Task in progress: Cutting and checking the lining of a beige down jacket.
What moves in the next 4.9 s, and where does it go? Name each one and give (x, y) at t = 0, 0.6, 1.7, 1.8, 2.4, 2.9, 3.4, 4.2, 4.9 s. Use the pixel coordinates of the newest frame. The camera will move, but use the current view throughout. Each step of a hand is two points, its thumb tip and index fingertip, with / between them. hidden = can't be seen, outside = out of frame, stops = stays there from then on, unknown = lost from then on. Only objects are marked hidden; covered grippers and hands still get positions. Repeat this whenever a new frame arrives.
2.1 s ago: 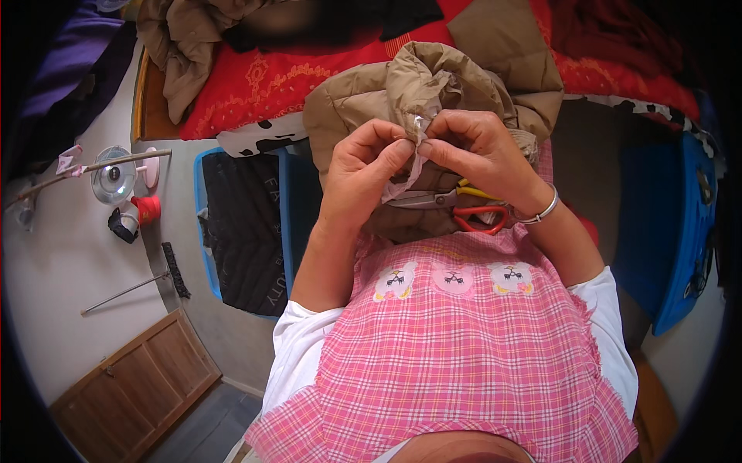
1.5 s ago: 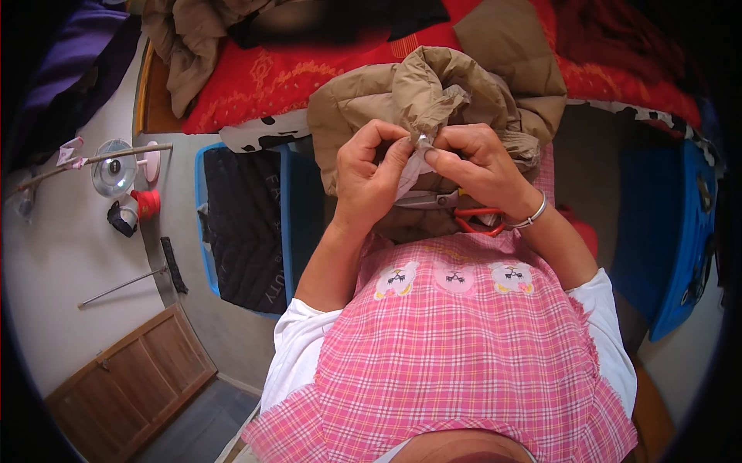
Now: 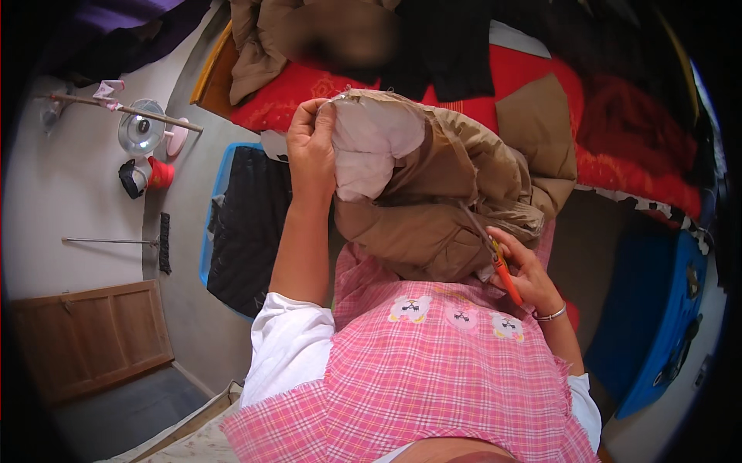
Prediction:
beige down jacket with white lining: (452, 179) (431, 199) (461, 196) (461, 195) (457, 208) (456, 209) (463, 196) (498, 182) (494, 184)
scissors with red and yellow handles: (494, 251) (455, 126) (488, 124) (499, 123) (480, 145) (496, 140) (508, 178) (477, 227) (462, 220)
left hand: (327, 102)/(333, 103) (391, 118)/(390, 113) (419, 130)/(436, 133) (421, 130)/(435, 128) (436, 147)/(442, 139) (428, 146)/(435, 147) (413, 133)/(431, 136) (445, 152)/(454, 147) (435, 148)/(448, 151)
right hand: (489, 278)/(489, 232) (436, 154)/(452, 111) (470, 143)/(482, 110) (478, 140)/(494, 110) (462, 163)/(480, 128) (472, 160)/(484, 129) (504, 191)/(493, 162) (501, 229)/(452, 232) (476, 226)/(441, 225)

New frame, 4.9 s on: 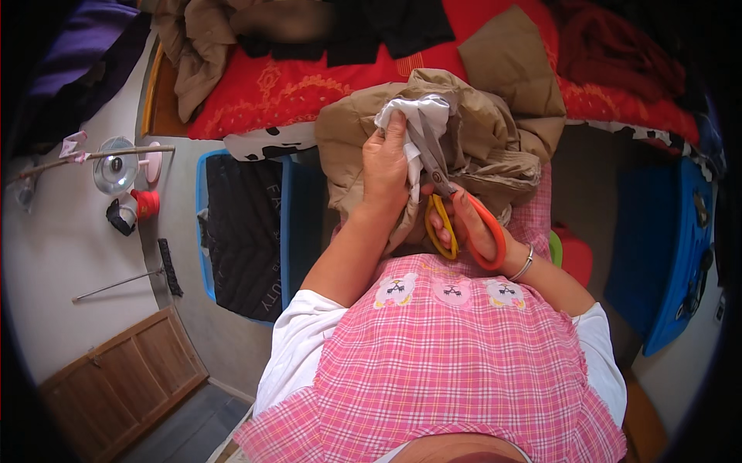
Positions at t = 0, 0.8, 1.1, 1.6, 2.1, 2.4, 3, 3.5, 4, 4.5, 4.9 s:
beige down jacket with white lining: (473, 137) (472, 134) (471, 133) (476, 132) (449, 146) (451, 143) (433, 169) (434, 174) (436, 162) (438, 161) (436, 184)
scissors with red and yellow handles: (444, 185) (454, 184) (458, 176) (461, 170) (458, 223) stops
left hand: (397, 111)/(415, 111) (385, 108)/(413, 114) (395, 107)/(420, 120) (408, 121)/(415, 148) (359, 99)/(374, 101) (375, 117)/(368, 106) (395, 124)/(391, 115) (405, 123)/(398, 119) (381, 115)/(378, 113) (394, 113)/(395, 102) (386, 114)/(390, 111)
right hand: (460, 189)/(423, 193) (460, 199)/(436, 187) (469, 187)/(440, 180) (481, 172)/(445, 174) (470, 251)/(465, 211) (468, 207)/(460, 185) (428, 127)/(419, 118) (429, 130)/(422, 124) (438, 131)/(433, 128) (436, 127)/(436, 113) (427, 136)/(428, 125)

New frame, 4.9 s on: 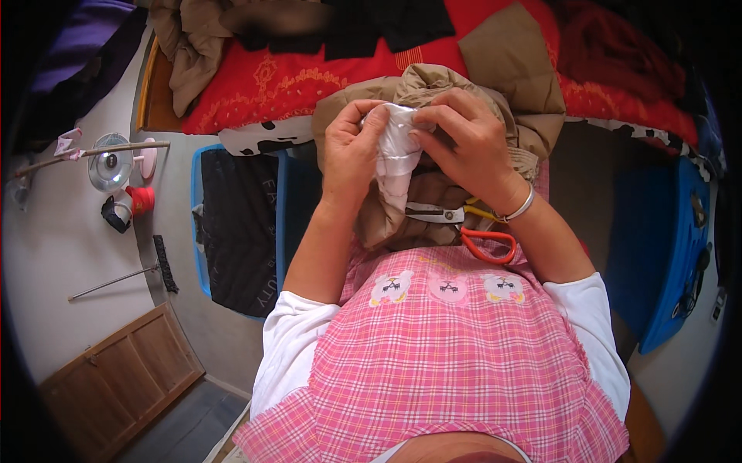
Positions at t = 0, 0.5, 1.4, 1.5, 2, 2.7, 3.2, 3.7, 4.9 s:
beige down jacket with white lining: (435, 179) (431, 170) (431, 178) (430, 181) (434, 176) (449, 148) (447, 147) hidden (445, 144)
scissors with red and yellow handles: (457, 216) (457, 216) (457, 216) (457, 216) (457, 216) (458, 216) (508, 224) (451, 204) (451, 199)
left hand: (384, 108)/(388, 105) (381, 115)/(371, 104) (395, 135)/(394, 127) (394, 134)/(391, 127) (393, 135)/(395, 134) (381, 140)/(384, 137) (376, 134)/(380, 131) unknown
right hand: (426, 130)/(428, 119) (421, 130)/(423, 120) (413, 138)/(416, 129) (411, 140)/(413, 132) (424, 134)/(423, 125) (473, 238)/(467, 209) (505, 267)/(501, 213) (455, 229)/(438, 202) (446, 226)/(441, 189)

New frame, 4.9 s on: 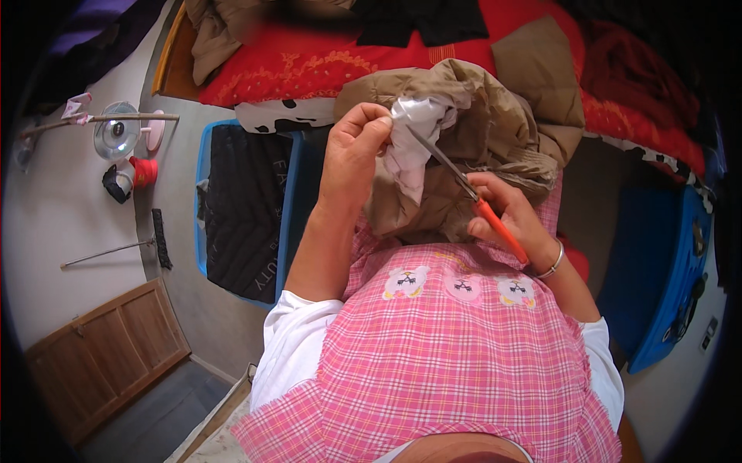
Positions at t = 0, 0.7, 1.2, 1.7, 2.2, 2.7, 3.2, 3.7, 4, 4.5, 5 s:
beige down jacket with white lining: (475, 139) (468, 104) (461, 105) (462, 108) (460, 107) (460, 109) (458, 108) (464, 103) (446, 140) (444, 142) (453, 154)
scissors with red and yellow handles: (473, 194) (471, 212) (471, 212) (471, 212) (471, 212) (471, 212) (471, 212) (471, 212) (471, 212) (476, 212) (601, 98)
left hand: (388, 122)/(394, 118) (421, 137)/(425, 137) (423, 140)/(426, 140) (429, 147)/(433, 145) (436, 149)/(438, 148) (430, 144)/(435, 145) (435, 146)/(439, 144) (421, 130)/(422, 119) (381, 104)/(377, 91) (318, 79)/(314, 69) (352, 142)/(341, 120)
right hand: (468, 220)/(464, 183) (455, 157)/(438, 140) (457, 155)/(455, 147) (459, 159)/(461, 151) (455, 150)/(458, 141) (465, 146)/(455, 147) (462, 157)/(459, 142) (457, 152)/(437, 131) (471, 162)/(467, 139) (493, 234)/(486, 197) (597, 120)/(608, 97)

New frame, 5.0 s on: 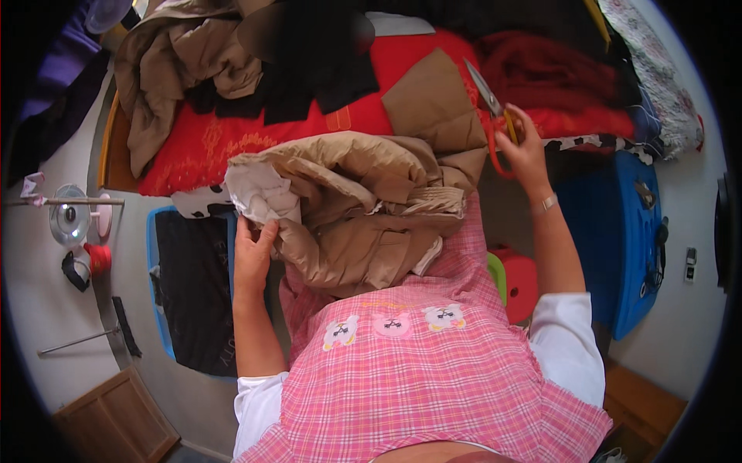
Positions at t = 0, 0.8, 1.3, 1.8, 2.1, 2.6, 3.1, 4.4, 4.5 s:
beige down jacket with white lining: (365, 208) (361, 213) (345, 212) (342, 211) (345, 204) (357, 186) (355, 200) (366, 228) (371, 218)
scissors with red and yellow handles: (496, 111) (485, 81) stops
left hand: (272, 218)/(261, 199) (279, 229)/(280, 221) (217, 197)/(220, 194) (230, 230)/(251, 215) (255, 201)/(251, 187) (368, 244)/(365, 218) (360, 266)/(361, 237) (336, 265)/(326, 236) (289, 260)/(309, 222)
right hand: (498, 133)/(506, 107) (433, 211)/(433, 191) (451, 199)/(453, 194) (403, 169)/(401, 135) (404, 160)/(393, 141) (421, 104)/(414, 88) (391, 234)/(379, 212) (334, 167)/(334, 145) (310, 215)/(306, 192)

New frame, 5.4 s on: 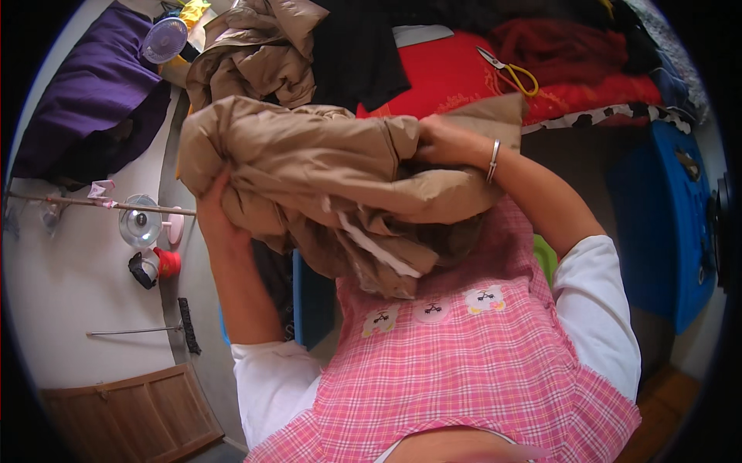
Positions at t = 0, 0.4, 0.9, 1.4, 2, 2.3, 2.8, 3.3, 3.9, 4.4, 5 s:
beige down jacket with white lining: (342, 179) (358, 138) (362, 119) (380, 109) (386, 104) (391, 113) (370, 81) (363, 104) (360, 93) (370, 106) (356, 107)
left hand: (220, 166)/(218, 151) (230, 87)/(236, 77) (308, 17)/(311, 23) (324, 142)/(289, 120) (369, 115)/(373, 122) (364, 114)/(369, 113) (281, 52)/(290, 43) (304, 91)/(305, 96) (373, 91)/(362, 102) (353, 112)/(346, 108) (329, 144)/(321, 143)
right hand: (414, 160)/(398, 144) (428, 88)/(422, 71) (370, 124)/(399, 72) (446, 67)/(446, 56) (416, 107)/(410, 77) (370, 209)/(357, 199) (466, 75)/(457, 67) (410, 146)/(406, 102) (372, 112)/(371, 107) (453, 131)/(449, 121) (394, 139)/(394, 140)

